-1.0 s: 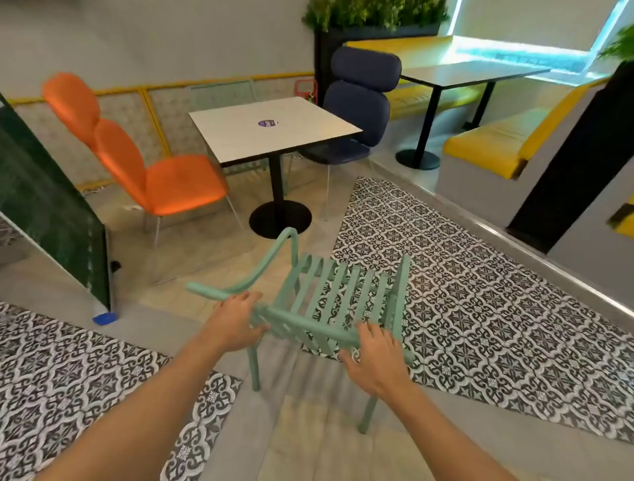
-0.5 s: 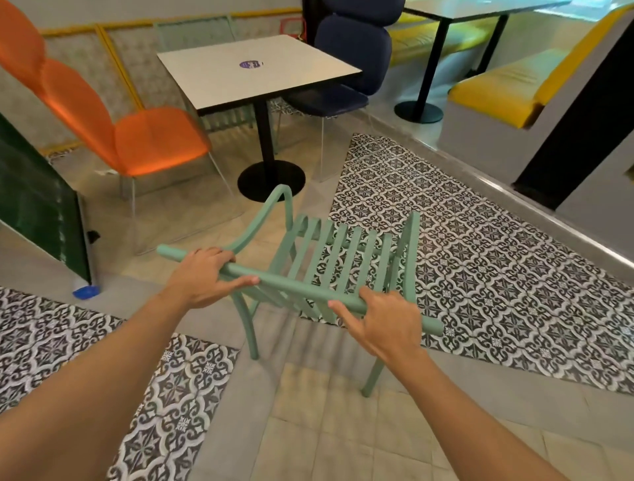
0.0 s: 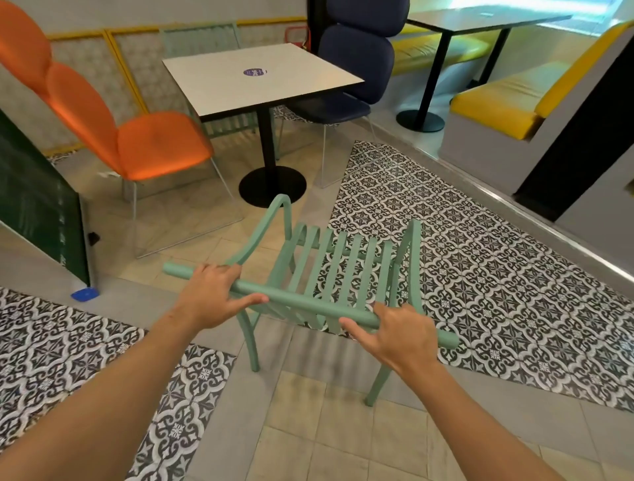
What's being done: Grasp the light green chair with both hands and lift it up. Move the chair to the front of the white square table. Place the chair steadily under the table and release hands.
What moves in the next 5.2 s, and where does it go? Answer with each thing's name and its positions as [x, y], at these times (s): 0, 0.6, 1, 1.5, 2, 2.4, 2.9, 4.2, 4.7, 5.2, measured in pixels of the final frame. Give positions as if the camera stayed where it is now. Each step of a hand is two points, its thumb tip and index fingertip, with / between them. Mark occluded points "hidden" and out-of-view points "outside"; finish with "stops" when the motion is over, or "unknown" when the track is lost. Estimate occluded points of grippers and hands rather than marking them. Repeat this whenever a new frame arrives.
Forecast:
light green slatted armchair: [329, 286] [395, 276] [440, 261] [454, 231] [444, 190] [428, 166] [401, 145] [332, 103] [324, 99] [322, 98]
left hand: [264, 297]/[233, 292] [349, 297]/[313, 298] [405, 285]/[367, 289] [434, 254]/[397, 262] [442, 208]/[403, 221] [429, 183]/[398, 198] [400, 158]/[373, 173] [329, 114]/[311, 125] [318, 109]/[302, 118] [307, 114]/[287, 125]
right hand: [342, 321]/[379, 327] [434, 303]/[454, 300] [487, 282]/[485, 278] [513, 243]/[496, 240] [490, 191]/[488, 197] [472, 165]/[461, 173] [433, 147]/[434, 153] [359, 108]/[368, 115] [349, 103]/[355, 110] [349, 100]/[358, 105]

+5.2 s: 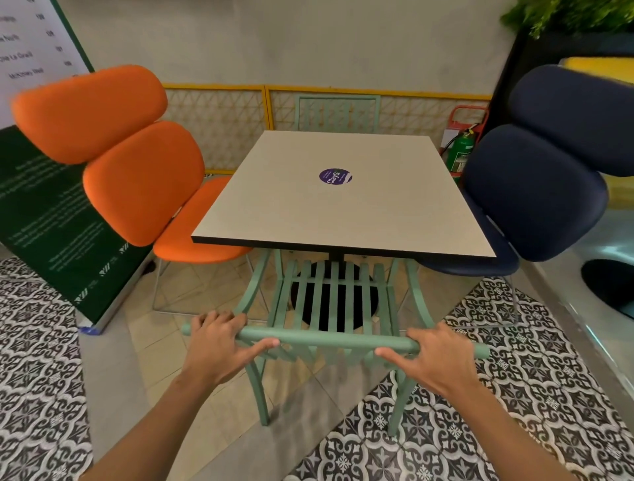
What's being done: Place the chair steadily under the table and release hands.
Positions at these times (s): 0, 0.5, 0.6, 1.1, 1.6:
light green slatted armchair: [333, 313] [325, 308] [324, 306] stops
left hand: [273, 340]/[246, 332] [265, 332]/[239, 327] [267, 328]/[240, 325] [275, 324]/[245, 320] [275, 323]/[248, 318]
right hand: [380, 350]/[411, 355] [368, 343]/[402, 352] [369, 340]/[404, 350] [376, 333]/[406, 344] [375, 334]/[405, 340]

